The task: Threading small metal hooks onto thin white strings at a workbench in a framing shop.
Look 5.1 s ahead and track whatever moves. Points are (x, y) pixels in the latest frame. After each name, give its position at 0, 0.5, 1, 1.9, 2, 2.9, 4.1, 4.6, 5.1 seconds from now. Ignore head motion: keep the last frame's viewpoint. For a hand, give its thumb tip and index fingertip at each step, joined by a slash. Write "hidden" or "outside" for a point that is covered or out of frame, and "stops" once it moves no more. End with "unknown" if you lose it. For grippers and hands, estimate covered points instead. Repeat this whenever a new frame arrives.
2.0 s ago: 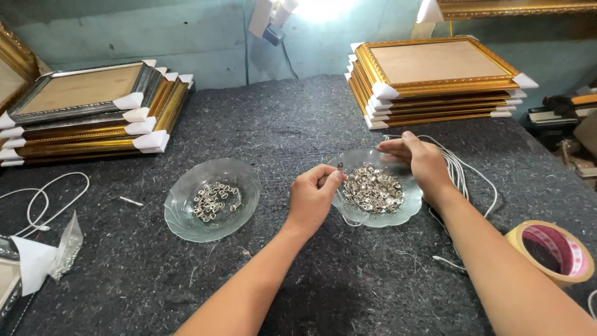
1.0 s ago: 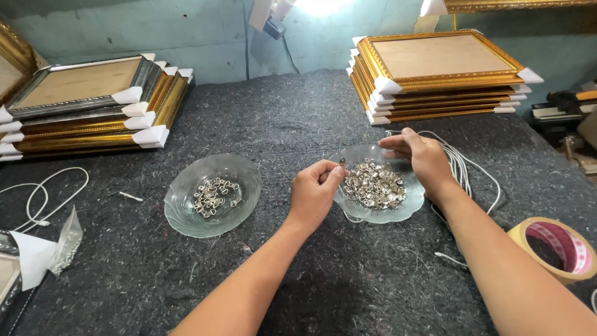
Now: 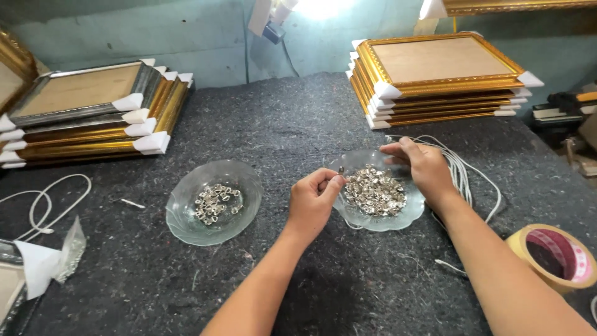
small metal hook: (341, 171) (345, 170) (347, 172) (349, 177) (331, 178) hidden hidden hidden hidden
left hand: (338, 179)/(344, 181) (341, 179)/(348, 183) (345, 181)/(351, 184) (345, 183)/(347, 180) (327, 183)/(326, 185) (168, 174)/(169, 182) (351, 201)/(350, 160) (348, 188)/(345, 165) (337, 182)/(334, 164)
right hand: (403, 139)/(382, 148) (404, 139)/(383, 149) (400, 141)/(383, 149) (398, 142)/(381, 150) (398, 141)/(381, 153) (396, 141)/(378, 154) (358, 192)/(359, 189) (358, 194)/(360, 192) (368, 185)/(367, 185)

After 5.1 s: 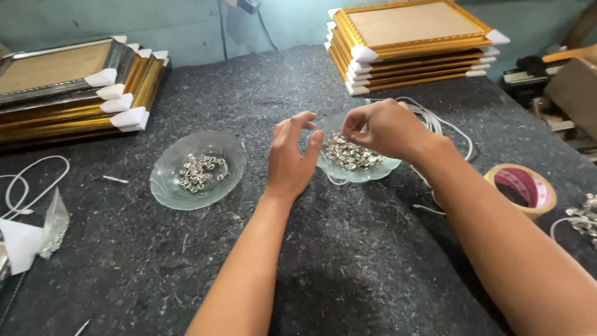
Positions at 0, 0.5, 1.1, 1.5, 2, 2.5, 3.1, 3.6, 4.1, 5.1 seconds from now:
small metal hook: hidden (334, 130) (333, 133) (316, 119) (324, 116) (322, 118) (323, 120) (324, 118) (325, 116) (323, 108)
left hand: (319, 133)/(315, 117) (330, 140)/(322, 133) (320, 129)/(317, 127) (313, 126)/(309, 126) (321, 122)/(314, 124) (316, 121)/(309, 121) (320, 123)/(314, 123) (317, 119)/(314, 119) (316, 115)/(317, 117) (317, 109)/(321, 107)
right hand: (350, 139)/(349, 139) (343, 128)/(339, 128) (341, 138)/(339, 141) (345, 159)/(348, 159) (342, 159)/(343, 160) (341, 157)/(344, 157) (335, 113)/(328, 107) (337, 119)/(328, 110) (333, 118)/(326, 103) (330, 108)/(330, 105)

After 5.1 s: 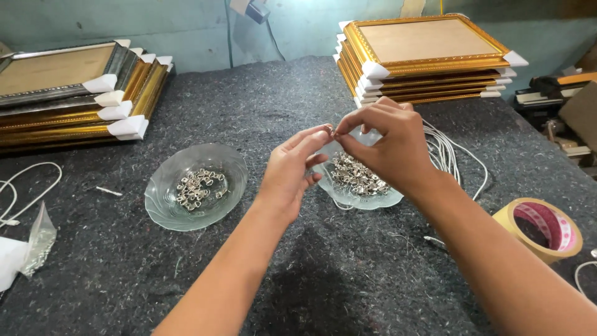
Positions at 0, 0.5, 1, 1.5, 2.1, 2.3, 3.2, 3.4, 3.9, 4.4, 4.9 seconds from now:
left hand: (325, 133)/(330, 129) (333, 139)/(328, 130) (328, 138)/(331, 136) (331, 140)/(335, 138) (328, 135)/(333, 136) (328, 139)/(332, 141) (320, 140)/(321, 138) (319, 139)/(320, 138) (321, 142)/(326, 140) (328, 142)/(329, 143) (328, 142)/(328, 147)
right hand: (339, 133)/(340, 130) (334, 139)/(329, 132) (329, 149)/(332, 133) (333, 144)/(337, 130) (334, 133)/(337, 130) (333, 131)/(337, 132) (332, 136)/(332, 129) stops

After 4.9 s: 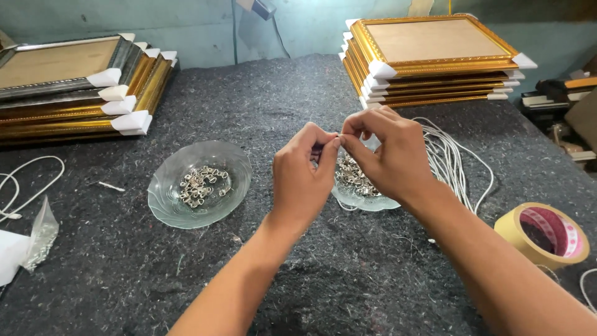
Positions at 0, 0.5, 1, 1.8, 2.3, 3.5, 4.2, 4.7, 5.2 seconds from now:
small metal hook: (340, 136) (334, 131) (340, 132) (342, 131) (340, 131) (167, 140) hidden hidden hidden
left hand: (335, 142)/(334, 147) (327, 135)/(333, 142) (336, 133)/(339, 137) (334, 133)/(339, 134) (334, 133)/(339, 134) (158, 140)/(159, 144) (118, 101)/(87, 128) (72, 105)/(91, 100) (208, 202)/(196, 172)
right hand: (339, 138)/(343, 136) (358, 125)/(347, 109) (344, 130)/(347, 113) (381, 126)/(382, 133) (380, 126)/(385, 129) (375, 132)/(381, 134) (375, 133)/(382, 132) (373, 131)/(382, 133) (369, 134)/(378, 132)

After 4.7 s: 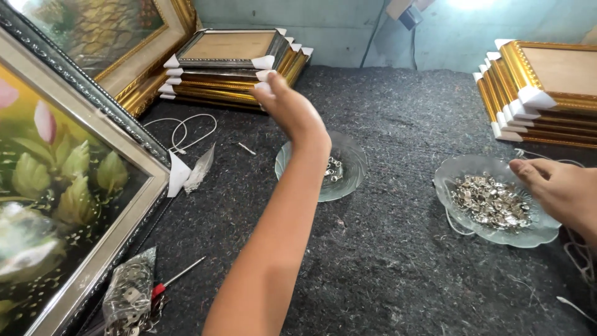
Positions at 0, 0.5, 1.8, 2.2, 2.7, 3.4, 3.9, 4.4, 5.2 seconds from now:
left hand: (270, 78)/(276, 77) (330, 182)/(323, 154) (486, 251)/(499, 161) (489, 192)/(478, 133) (469, 177)/(459, 177) (463, 172)/(460, 177) stops
right hand: (511, 160)/(517, 165) (508, 161)/(516, 162) (508, 165)/(520, 158) (479, 200)/(481, 189) (480, 181)/(481, 182) (478, 172)/(476, 173) (476, 192)/(484, 193) (465, 202)/(471, 199) (491, 178)/(481, 169)

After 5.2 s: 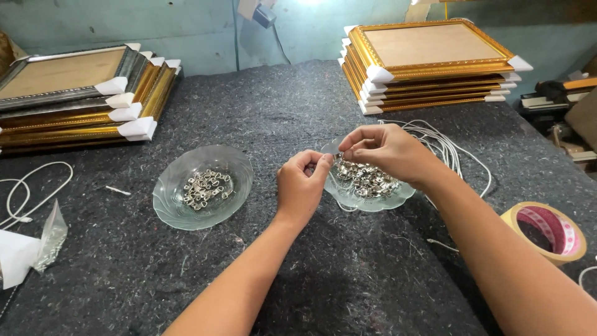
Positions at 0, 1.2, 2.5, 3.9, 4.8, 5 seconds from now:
left hand: (329, 158)/(330, 166) (332, 164)/(330, 152) (327, 159)/(327, 170) (326, 151)/(327, 152) (330, 165)/(326, 175) (329, 168)/(328, 179)
right hand: (346, 159)/(339, 152) (335, 158)/(337, 151) (333, 155)/(330, 156) (338, 155)/(334, 148) (341, 162)/(350, 176) (342, 162)/(351, 175)

